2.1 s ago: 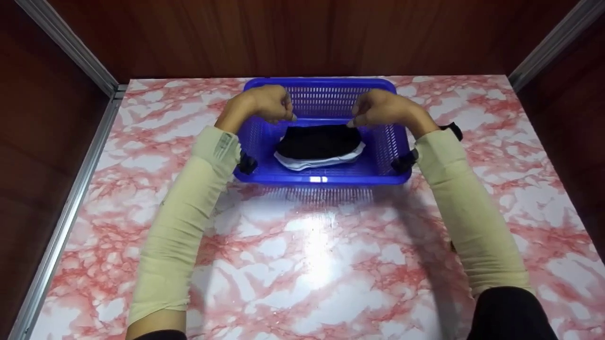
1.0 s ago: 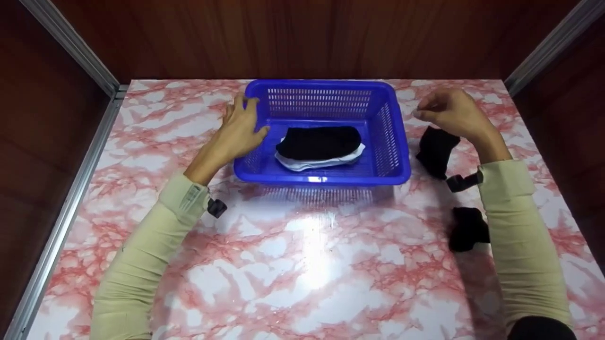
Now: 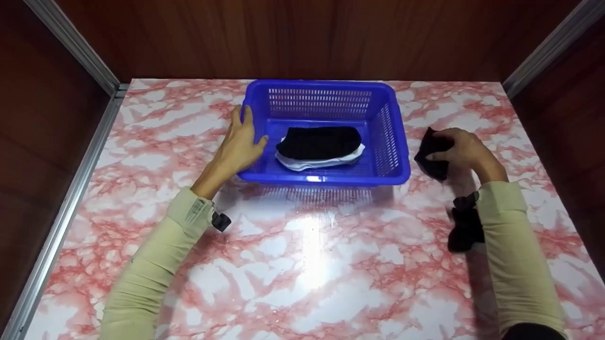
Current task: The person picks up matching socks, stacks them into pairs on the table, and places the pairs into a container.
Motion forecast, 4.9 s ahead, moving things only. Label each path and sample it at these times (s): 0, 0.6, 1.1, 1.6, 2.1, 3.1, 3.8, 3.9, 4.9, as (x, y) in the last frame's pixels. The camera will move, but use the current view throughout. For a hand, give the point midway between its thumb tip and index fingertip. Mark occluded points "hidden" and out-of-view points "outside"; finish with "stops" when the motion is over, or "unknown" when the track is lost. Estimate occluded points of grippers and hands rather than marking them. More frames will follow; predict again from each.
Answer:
black ankle sock: (432, 156) (426, 165) (422, 164) (421, 176) (400, 214) (343, 235) (340, 238) (340, 238) (335, 240)
left hand: (261, 117) (257, 117) (256, 118) (255, 118) (255, 118) (255, 118) (271, 121) (300, 160) (327, 228)
right hand: (435, 143) (432, 152) (433, 150) (431, 162) (407, 200) (353, 223) (363, 210) (364, 212) (361, 225)

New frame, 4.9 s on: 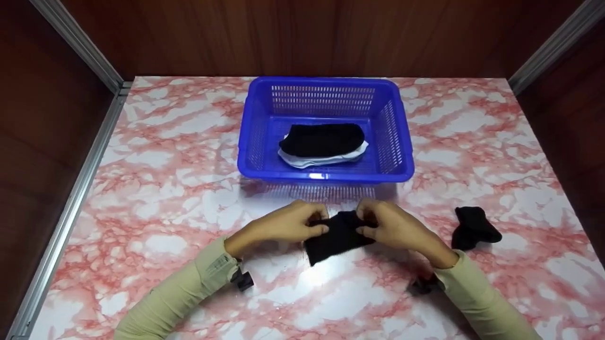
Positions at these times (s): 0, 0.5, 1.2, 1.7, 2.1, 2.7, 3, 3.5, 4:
left hand: (330, 226) (326, 215) (314, 203) (312, 215) (313, 220) (312, 210) (313, 198) (305, 163) (275, 112)
right hand: (364, 222) (367, 217) (371, 221) (367, 225) (368, 225) (375, 218) (395, 210) (447, 208) (467, 218)

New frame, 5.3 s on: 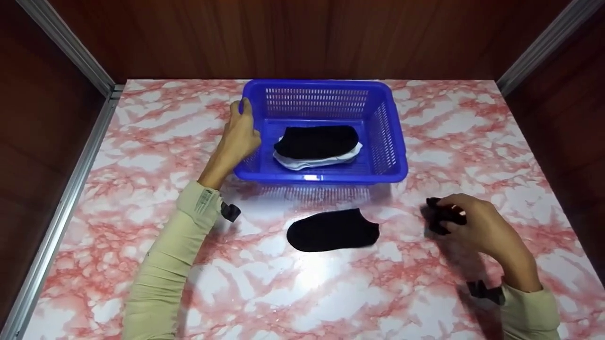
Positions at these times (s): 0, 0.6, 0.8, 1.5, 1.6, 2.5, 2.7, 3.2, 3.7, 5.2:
black ankle sock: (442, 216) (413, 217) (390, 221) (343, 226) (339, 233) (339, 235) (344, 235) (338, 232) (342, 232) (336, 220)
left hand: (254, 110) (254, 110) (255, 110) (254, 110) (255, 110) (333, 236) (332, 239) (307, 228) (324, 242) (314, 215)
right hand: (445, 212) (412, 212) (388, 215) (341, 221) (339, 221) (345, 219) (352, 214) (374, 238) (372, 242) (368, 206)

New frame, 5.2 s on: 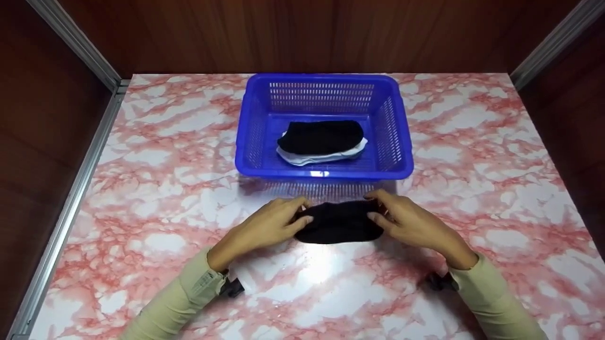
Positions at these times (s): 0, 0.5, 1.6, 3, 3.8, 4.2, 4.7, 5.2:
black ankle sock: (337, 231) (338, 230) (334, 225) (331, 223) (335, 206) (336, 188) (332, 165) (335, 150)
black ankle sock: (337, 218) (339, 214) (334, 219) (331, 219) (335, 203) (336, 185) (332, 162) (335, 148)
left hand: (317, 211) (312, 205) (308, 214) (301, 205) (302, 190) (301, 175) (300, 154) (307, 138)
right hand: (372, 203) (378, 197) (372, 214) (368, 211) (375, 193) (378, 175) (371, 150) (368, 134)

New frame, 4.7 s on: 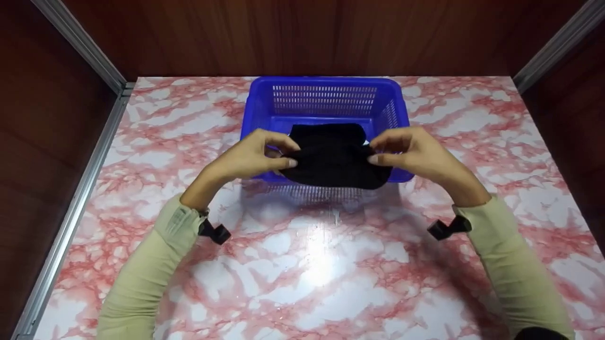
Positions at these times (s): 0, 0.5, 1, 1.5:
black ankle sock: (335, 167) (338, 152) (334, 142) hidden
black ankle sock: (335, 164) (338, 150) (334, 141) hidden
left hand: (302, 157) (310, 140) (313, 126) unknown
right hand: (373, 153) (371, 137) (362, 128) unknown

